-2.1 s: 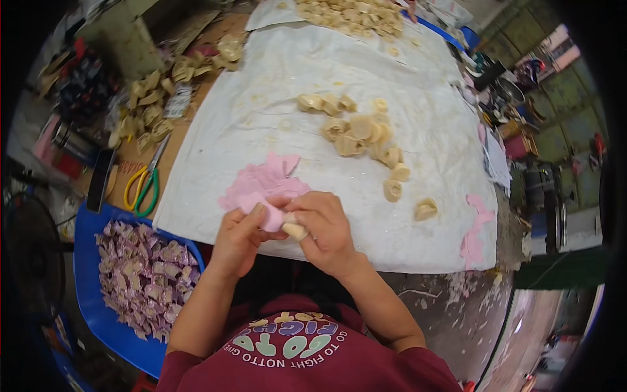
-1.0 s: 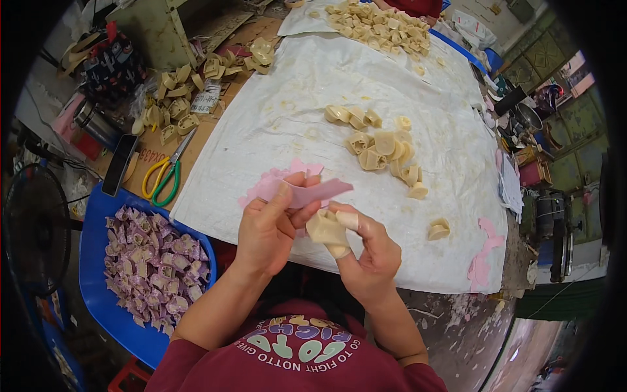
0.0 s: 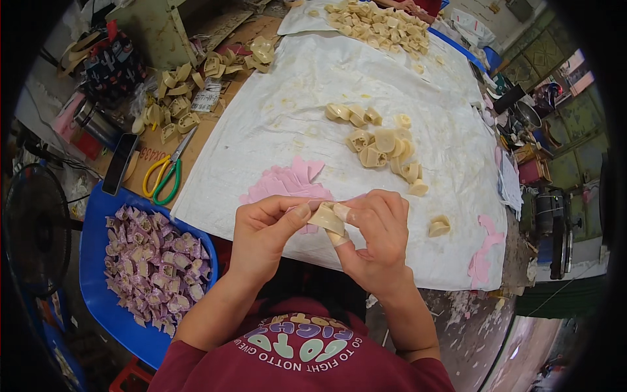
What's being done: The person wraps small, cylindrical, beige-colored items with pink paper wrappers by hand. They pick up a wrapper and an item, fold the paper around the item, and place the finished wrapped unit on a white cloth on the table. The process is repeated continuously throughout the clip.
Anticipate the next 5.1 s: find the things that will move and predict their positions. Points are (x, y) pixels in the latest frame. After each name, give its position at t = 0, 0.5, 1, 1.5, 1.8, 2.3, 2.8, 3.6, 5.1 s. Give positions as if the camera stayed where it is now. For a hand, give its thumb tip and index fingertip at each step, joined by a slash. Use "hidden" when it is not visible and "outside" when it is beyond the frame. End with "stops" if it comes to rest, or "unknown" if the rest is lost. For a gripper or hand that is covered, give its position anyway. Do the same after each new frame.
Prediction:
beige plastic heel-shaped piece: (326, 219) (325, 220) (322, 237) (334, 224) (329, 224) (318, 230) (327, 242) (321, 218) (322, 212)
pink wrapper strip: (312, 204) (316, 209) (320, 214) (324, 219) (324, 212) (342, 218) (344, 231) (318, 209) (317, 204)
left hand: (305, 209)/(316, 200) (322, 222)/(319, 212) (316, 235)/(331, 203) (317, 220)/(328, 210) (320, 217)/(317, 214) (307, 242)/(303, 232) (311, 253)/(316, 248) (316, 226)/(315, 220) (304, 198)/(320, 186)
right hand: (344, 230)/(348, 216) (333, 232)/(335, 219) (335, 245)/(337, 232) (332, 234)/(336, 222) (326, 234)/(331, 224) (333, 243)/(352, 190) (360, 244)/(347, 229) (327, 228)/(332, 212) (336, 228)/(334, 210)

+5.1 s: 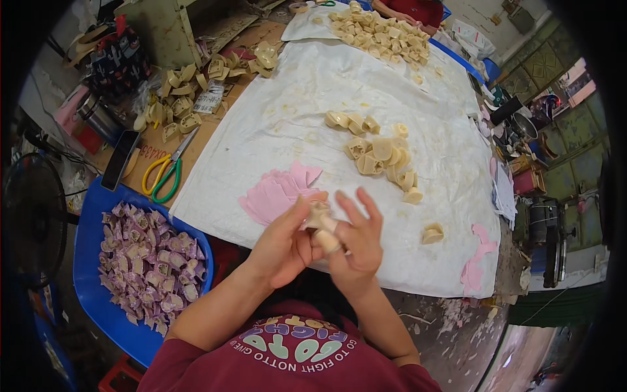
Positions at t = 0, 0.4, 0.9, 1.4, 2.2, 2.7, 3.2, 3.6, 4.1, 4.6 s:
beige plastic heel-shaped piece: (319, 216) (311, 226) (311, 216) (324, 227) (323, 239) (326, 224) (320, 220) (324, 223) (326, 236) (321, 237)
pink wrapper strip: (315, 208) (303, 213) (309, 200) (315, 220) (318, 234) (326, 212) (318, 207) (322, 212) (333, 225) (317, 221)
left hand: (303, 201)/(318, 190) (300, 199)/(306, 178) (306, 204)/(310, 175) (315, 224)/(310, 176) (305, 250)/(318, 219) (329, 237)/(318, 211) (332, 227)/(312, 208) (318, 223)/(320, 196) (326, 220)/(335, 203) (329, 224)/(342, 216)
right hand: (333, 231)/(332, 214) (325, 222)/(316, 196) (313, 227)/(309, 196) (323, 243)/(321, 200) (335, 232)/(325, 222) (345, 217)/(331, 207) (339, 215)/(328, 199) (344, 218)/(337, 200) (334, 236)/(320, 242) (334, 226)/(312, 245)

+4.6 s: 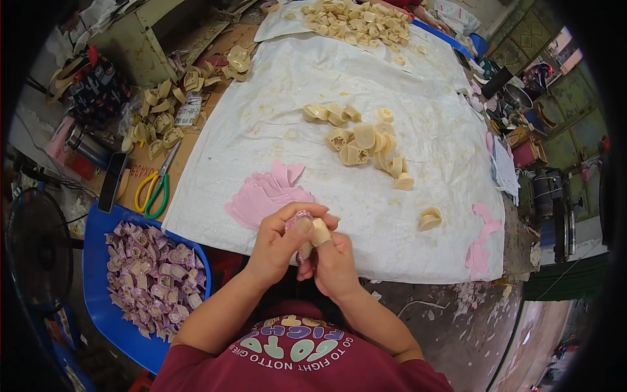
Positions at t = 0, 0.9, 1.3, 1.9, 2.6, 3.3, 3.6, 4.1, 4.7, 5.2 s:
beige plastic heel-shaped piece: (404, 182) (404, 182) (404, 182) (408, 175) (272, 243) (290, 244) (287, 233) (289, 234) (297, 219) (304, 219)
pink wrapper strip: hidden (280, 207) (345, 191) (272, 215) (283, 182) (288, 194) (280, 208) (283, 208) (280, 207) (288, 207)
left hand: (308, 224)/(323, 213) (184, 247)/(166, 226) (273, 238)/(266, 216) (250, 201)/(270, 197) (256, 179)/(279, 168) (258, 189)/(276, 178) (262, 205)/(290, 192) (265, 206)/(294, 191) (278, 210)/(289, 203) (300, 227)/(301, 219)
right hand: (318, 223)/(298, 245) (281, 213)/(283, 204) (348, 186)/(348, 183) (400, 190)/(405, 170) (266, 268)/(269, 228) (297, 253)/(304, 231) (303, 240)/(310, 224) (306, 240)/(314, 226) (321, 232)/(319, 215) (316, 230)/(317, 220)

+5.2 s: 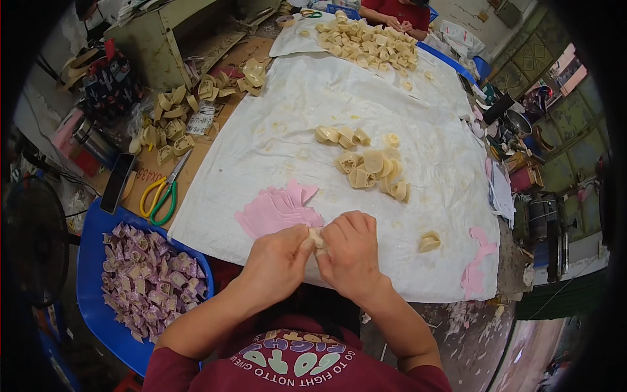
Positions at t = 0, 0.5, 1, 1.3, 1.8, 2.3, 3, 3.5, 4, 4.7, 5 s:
beige plastic heel-shaped piece: (315, 238) (311, 250) (317, 239) (316, 240) (317, 263) (317, 244) (315, 232) (318, 240) (311, 232) (305, 235) (313, 237)
pink wrapper strip: (301, 225) (307, 225) (312, 224) (308, 231) (339, 245) (331, 240) (306, 228) (315, 227) (308, 224) stops
left hand: (309, 245)/(310, 237) (305, 246)/(320, 210) (306, 235)/(314, 228) (304, 236)/(308, 233) (306, 277)/(310, 271) (306, 256)/(313, 247) (315, 236)/(313, 231) (314, 240)/(309, 233) (296, 215)/(320, 210) (304, 210)/(303, 187) (313, 218)/(312, 189)
right hand: (324, 248)/(326, 239) (325, 258)/(324, 244) (312, 247)/(320, 239) (314, 251)/(322, 241) (350, 255)/(338, 225) (337, 257)/(329, 237) (317, 240)/(314, 229) (324, 240)/(321, 236) (325, 243)/(326, 230) (310, 234)/(301, 208) (311, 246)/(313, 207)

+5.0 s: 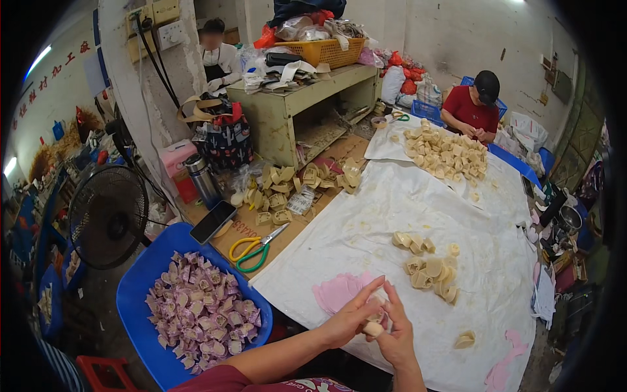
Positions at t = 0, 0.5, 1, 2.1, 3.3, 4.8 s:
beige plastic heel-shaped piece: (374, 316) (376, 319) (375, 325) (376, 305) (363, 323) hidden
left hand: (378, 302)/(382, 281) (376, 326)/(379, 281) (361, 332)/(388, 313) (385, 311)/(373, 295) (367, 304)/(380, 301) (326, 321)/(329, 310)
right hand: (369, 323)/(379, 294) (378, 325)/(379, 299) (379, 319)/(376, 311) (394, 299)/(384, 294) (366, 319)/(350, 326) (383, 293)/(381, 289)

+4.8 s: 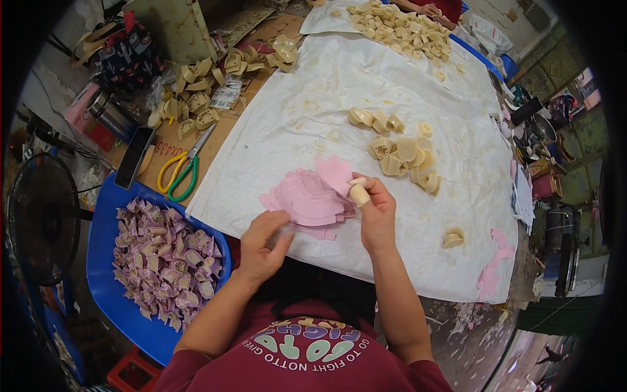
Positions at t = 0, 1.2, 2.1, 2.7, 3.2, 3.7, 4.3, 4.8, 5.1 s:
pink wrapper strip: (336, 174) (357, 185) (341, 173) (320, 160) (324, 179) (317, 186) (323, 203) stops
beige plastic heel-shaped piece: (453, 240) (453, 240) (364, 227) (311, 207) (317, 232) (327, 244) (344, 235) (345, 237) (348, 239)
beige plastic heel-shaped piece: hidden hidden (388, 224) (420, 209) (424, 215) stops
left hand: (289, 235)/(289, 221) (319, 234)/(308, 204) (324, 170)/(343, 178) (296, 157)/(325, 175) (303, 173)/(329, 173) (292, 179)/(310, 168) (320, 203)/(343, 185) (318, 206)/(342, 183) (317, 208)/(341, 184)
right hand: (352, 188)/(349, 183) (386, 201)/(381, 195) (355, 245)/(381, 211) (410, 214)/(426, 200) (331, 241)/(330, 208) (327, 258)/(337, 229) (354, 240)/(366, 224) stops

